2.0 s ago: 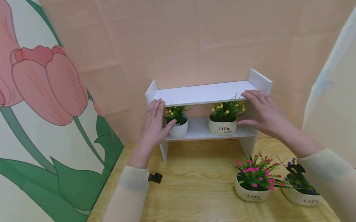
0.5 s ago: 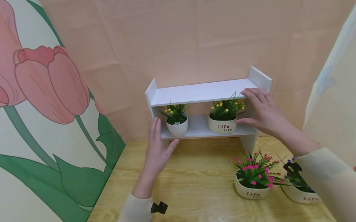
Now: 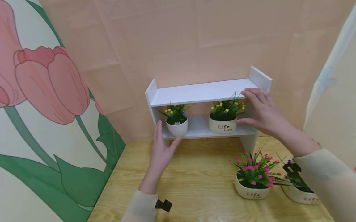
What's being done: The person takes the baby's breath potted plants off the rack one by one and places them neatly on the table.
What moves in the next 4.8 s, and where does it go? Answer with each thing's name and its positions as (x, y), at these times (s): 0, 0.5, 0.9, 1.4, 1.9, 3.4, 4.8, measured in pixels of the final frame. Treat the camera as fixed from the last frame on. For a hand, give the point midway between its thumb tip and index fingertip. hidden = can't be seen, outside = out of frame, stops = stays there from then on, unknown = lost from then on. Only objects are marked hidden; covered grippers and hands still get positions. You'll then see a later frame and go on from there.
round white pot with yellow flowers: (177, 122) (177, 122) (177, 122) (176, 122) (177, 122) (176, 128) (188, 147)
left hand: (176, 129) (179, 125) (180, 121) (182, 120) (183, 120) (182, 127) (194, 147)

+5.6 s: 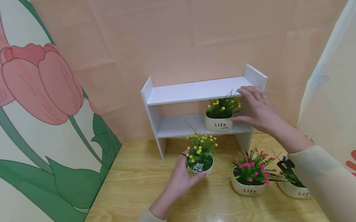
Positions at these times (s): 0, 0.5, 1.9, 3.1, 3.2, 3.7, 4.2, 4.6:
round white pot with yellow flowers: (200, 160) (208, 169) (210, 174) stops
left hand: (205, 161) (211, 169) (217, 174) (213, 170) (211, 168) (205, 157) (203, 141) (203, 129)

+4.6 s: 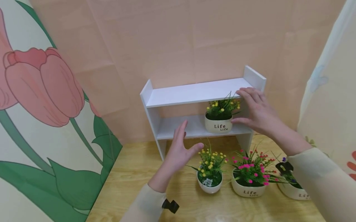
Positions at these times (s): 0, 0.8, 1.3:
left hand: (202, 131) (209, 117) (216, 114)

